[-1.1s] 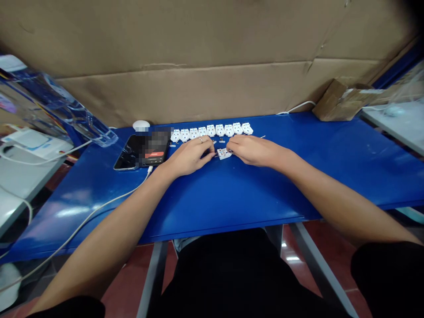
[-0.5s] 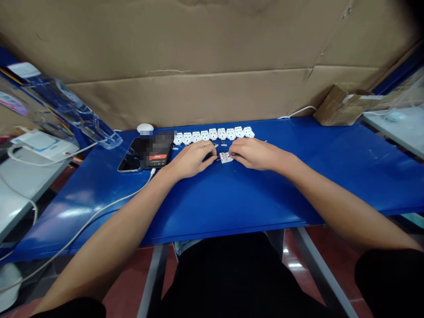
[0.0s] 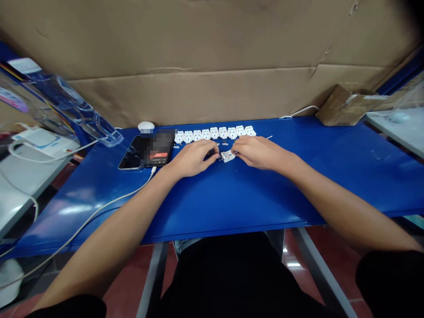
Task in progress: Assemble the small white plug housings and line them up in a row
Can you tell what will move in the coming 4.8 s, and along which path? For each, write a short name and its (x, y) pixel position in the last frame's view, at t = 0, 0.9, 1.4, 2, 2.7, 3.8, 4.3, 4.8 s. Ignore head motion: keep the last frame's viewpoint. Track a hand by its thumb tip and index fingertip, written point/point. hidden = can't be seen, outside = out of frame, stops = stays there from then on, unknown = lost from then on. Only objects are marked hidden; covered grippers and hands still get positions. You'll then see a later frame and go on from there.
thin metal tool: (268, 138) hidden hidden (260, 132) (271, 123) hidden hidden (263, 142)
small metal insert: (220, 158) (224, 150) (224, 155) (226, 157) (225, 156) (226, 149) (264, 139) (263, 140)
left hand: (217, 155)/(216, 157) (229, 154)/(225, 159) (230, 155)/(227, 160) (230, 163)/(228, 165) (222, 156)/(222, 161) (228, 152)/(226, 158) (223, 159)/(230, 153) (221, 155)/(223, 154)
right hand: (238, 152)/(238, 157) (227, 151)/(226, 151) (227, 153)/(226, 154) (230, 157)/(225, 157) (237, 144)/(234, 147) (227, 151)/(223, 153) (267, 138)/(266, 139) (230, 158)/(224, 158)

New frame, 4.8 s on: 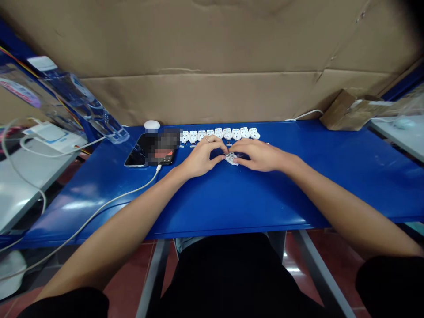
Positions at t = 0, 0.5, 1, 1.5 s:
white plug housing: (232, 159) (251, 141) (264, 134) (263, 132)
thin metal tool: (268, 144) (288, 138) (306, 132) hidden
left hand: (225, 155)/(228, 155) (219, 151)/(219, 152) (220, 156)/(225, 152) (226, 162)/(232, 158)
right hand: (234, 159)/(228, 159) (251, 137)/(248, 138) (265, 129)/(260, 128) (259, 154)/(251, 157)

